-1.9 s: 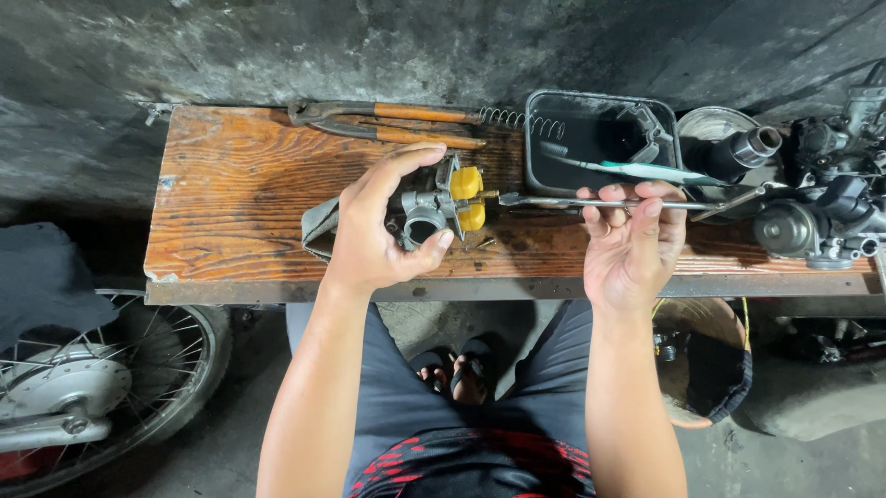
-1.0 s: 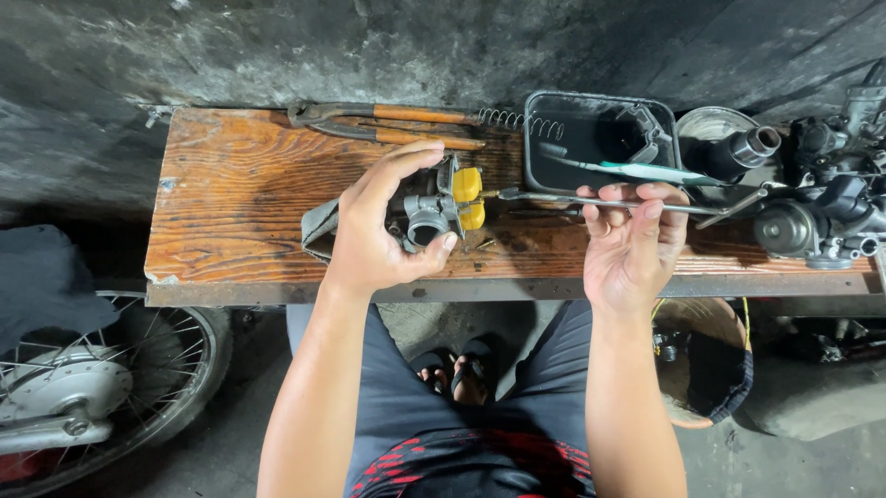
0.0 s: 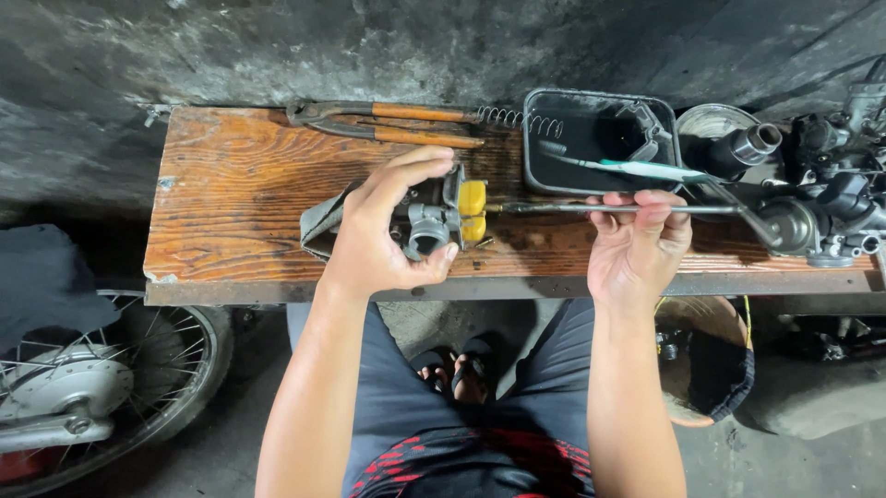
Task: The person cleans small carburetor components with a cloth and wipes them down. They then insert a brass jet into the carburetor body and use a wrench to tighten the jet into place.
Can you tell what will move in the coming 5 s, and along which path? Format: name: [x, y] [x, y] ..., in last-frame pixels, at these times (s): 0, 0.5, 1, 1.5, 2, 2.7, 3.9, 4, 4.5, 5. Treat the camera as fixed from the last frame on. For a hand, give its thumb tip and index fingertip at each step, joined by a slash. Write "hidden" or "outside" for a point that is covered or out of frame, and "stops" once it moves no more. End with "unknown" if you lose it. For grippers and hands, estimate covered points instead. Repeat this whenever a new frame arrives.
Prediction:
carburetor body with yellow floats: [436, 214] [433, 205] [419, 207] [413, 208] [412, 206] [416, 208] [417, 210] [418, 210] [422, 212] [426, 213]
metal T-handle wrench: [630, 209] [620, 201] [662, 257] [664, 241] [643, 236] [622, 221] [617, 213] [617, 213] [622, 216] [624, 242]
left hand: [462, 242]/[452, 167] [453, 227]/[439, 156] [419, 224]/[427, 161] [409, 219]/[420, 161] [411, 218]/[419, 163] [415, 222]/[422, 165] [420, 228]/[425, 166] [423, 228]/[425, 165] [431, 240]/[427, 167] [439, 238]/[435, 172]
right hand: [666, 210]/[647, 200] [626, 199]/[721, 158] [709, 252]/[670, 214] [737, 325]/[661, 253] [747, 233]/[697, 227] [710, 228]/[694, 218] [711, 219]/[695, 215] [711, 219]/[695, 214] [719, 227]/[701, 217] [661, 257]/[646, 235]

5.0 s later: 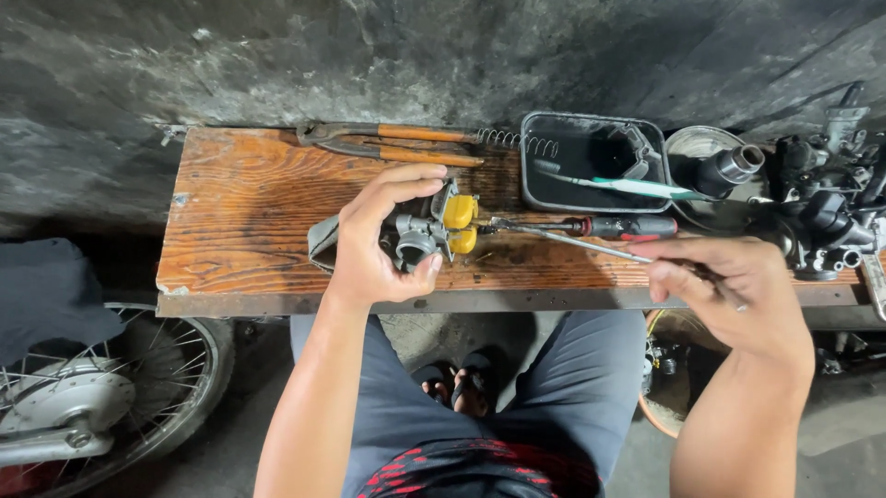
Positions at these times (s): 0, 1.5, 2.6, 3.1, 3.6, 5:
carburetor body with yellow floats: [432, 225] [423, 217] [414, 215] [415, 216] [418, 223] [418, 228]
metal T-handle wrench: [619, 255] [600, 264] [595, 257] [595, 255] [605, 254] [609, 252]
left hand: [444, 249]/[440, 188] [447, 233]/[433, 181] [432, 226]/[420, 176] [433, 227]/[421, 177] [439, 236]/[430, 186] [438, 242]/[428, 191]
right hand: [653, 268]/[639, 247] [618, 282]/[620, 265] [615, 270]/[621, 254] [614, 268]/[620, 253] [626, 262]/[627, 249] [636, 258]/[630, 242]

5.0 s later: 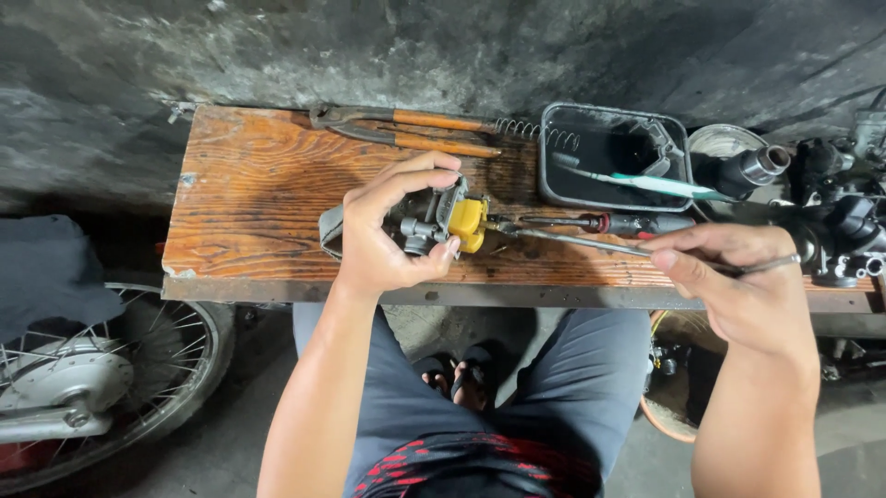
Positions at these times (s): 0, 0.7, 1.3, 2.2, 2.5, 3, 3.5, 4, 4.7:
carburetor body with yellow floats: [439, 219] [439, 217] [439, 217] [440, 219] [441, 217] [337, 170] [378, 197] [377, 200] [373, 175]
metal T-handle wrench: [630, 250] [632, 251] [632, 255] [626, 255] [626, 253] [551, 195] [426, 119] [351, 124] [301, 141]
left hand: [459, 233]/[451, 181] [459, 232]/[452, 179] [460, 232]/[452, 178] [461, 235]/[457, 184] [460, 232]/[456, 181] [311, 187]/[306, 133] [330, 200]/[374, 138] [348, 199]/[345, 110] [354, 179]/[323, 99]
right hand: [659, 258]/[652, 241] [654, 260]/[655, 247] [655, 265]/[655, 253] [652, 265]/[654, 253] [652, 269]/[655, 252] [588, 206]/[563, 192] [453, 105]/[447, 111] [392, 106]/[389, 110] [403, 158]/[397, 146]

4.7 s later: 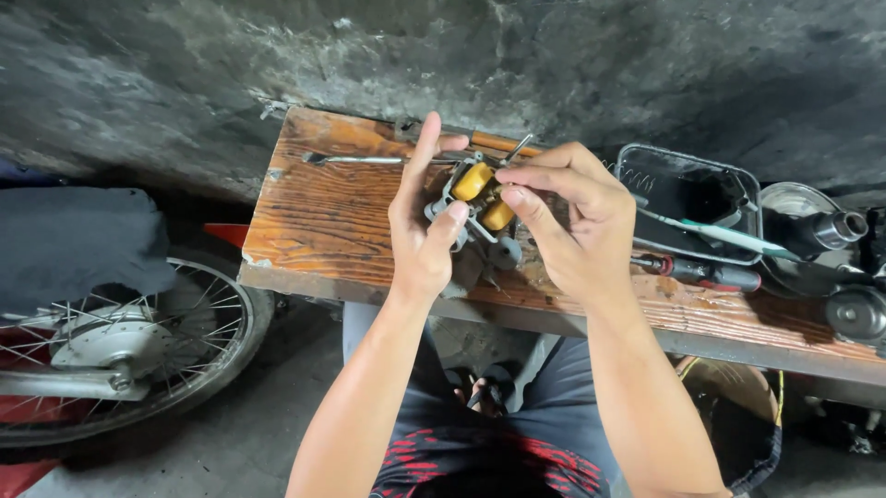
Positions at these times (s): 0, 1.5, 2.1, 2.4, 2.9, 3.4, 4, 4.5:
carburetor body with yellow floats: [473, 199] [514, 226] [623, 229] [620, 237] [640, 231] [720, 234] [663, 233] [601, 238]
metal T-handle wrench: [413, 160] [448, 169] [421, 158] [460, 169] [453, 164] [474, 165] [464, 164] [473, 169]
left hand: [460, 203]/[434, 122] [471, 236]/[449, 124] [466, 168]/[431, 122] [458, 172]/[482, 154] [515, 194]/[530, 169] [525, 193]/[551, 174] [568, 215]/[537, 173] [631, 309]/[577, 174]
right hand: [506, 188]/[501, 175] [509, 264]/[541, 191] [626, 260]/[675, 219] [618, 272]/[664, 227] [624, 272]/[684, 233] [696, 268]/[770, 259] [667, 278]/[704, 245] [605, 292]/[651, 231]

